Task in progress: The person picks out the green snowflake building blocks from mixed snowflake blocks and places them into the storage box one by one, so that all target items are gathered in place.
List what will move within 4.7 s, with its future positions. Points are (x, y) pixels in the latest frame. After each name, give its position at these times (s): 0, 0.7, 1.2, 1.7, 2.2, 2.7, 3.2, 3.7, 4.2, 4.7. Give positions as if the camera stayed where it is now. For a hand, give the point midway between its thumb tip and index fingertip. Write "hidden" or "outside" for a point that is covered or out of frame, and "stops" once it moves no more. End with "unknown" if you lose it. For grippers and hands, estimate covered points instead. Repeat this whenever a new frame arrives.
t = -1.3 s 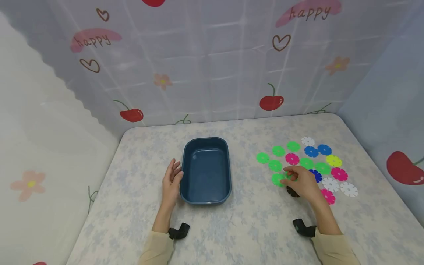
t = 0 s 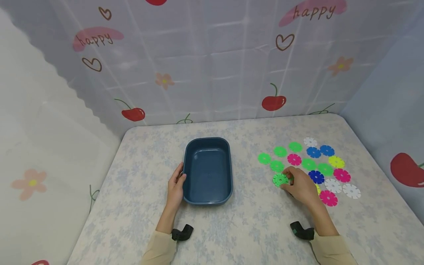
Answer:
green snowflake block: (280, 180) (278, 179) (261, 159) (232, 145) (209, 146) (203, 149) (201, 154) stops
right hand: (284, 180) (282, 176) (264, 157) (237, 142) (215, 142) (208, 146) (205, 151) stops

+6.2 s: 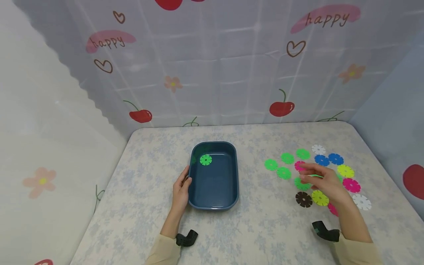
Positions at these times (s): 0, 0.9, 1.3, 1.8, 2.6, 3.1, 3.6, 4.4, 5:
green snowflake block: (302, 183) (302, 183) (302, 183) (302, 183) (303, 182) (300, 180) (288, 167) (235, 153) (211, 159)
right hand: (302, 170) (305, 179) (304, 182) (303, 183) (305, 181) (306, 177) (294, 165) (241, 152) (216, 156)

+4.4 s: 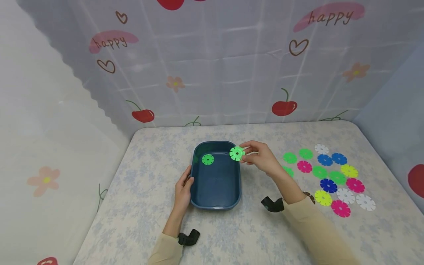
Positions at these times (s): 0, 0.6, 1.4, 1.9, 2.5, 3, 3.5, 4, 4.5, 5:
green snowflake block: (237, 153) (213, 158) (208, 168) stops
right hand: (243, 152) (218, 156) (212, 165) (213, 168) (213, 168) (212, 168) (213, 168) (212, 168) (211, 163) (241, 164)

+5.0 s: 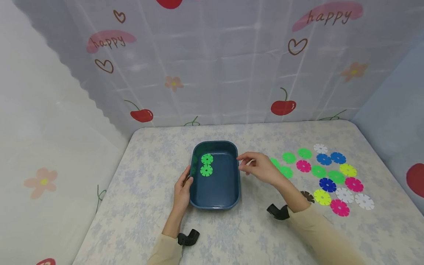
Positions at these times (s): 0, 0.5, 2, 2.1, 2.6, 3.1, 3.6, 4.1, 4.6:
green snowflake block: (286, 172) (286, 172) (286, 172) (286, 172) (286, 172) (287, 171) (286, 170) (279, 163) (254, 157)
right hand: (240, 164) (292, 160) (289, 169) (289, 169) (287, 172) (289, 171) (291, 168) (285, 160) (260, 155)

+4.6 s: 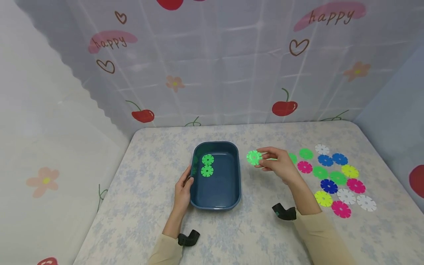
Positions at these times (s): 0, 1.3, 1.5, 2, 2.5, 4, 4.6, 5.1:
green snowflake block: (254, 158) (206, 175) (207, 178) (209, 183) stops
right hand: (260, 155) (212, 174) (212, 176) (215, 179) (215, 180) (212, 180) (211, 180) (217, 166)

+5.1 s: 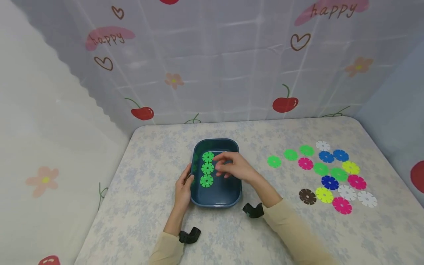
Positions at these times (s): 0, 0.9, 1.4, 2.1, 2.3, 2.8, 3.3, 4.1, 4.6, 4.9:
green snowflake block: (274, 161) (274, 161) (274, 161) (274, 161) (275, 162) (269, 156) (249, 157) (214, 173) (207, 189) (207, 192)
right hand: (217, 163) (280, 153) (277, 159) (278, 160) (280, 159) (276, 156) (256, 156) (218, 170) (213, 187) (213, 190)

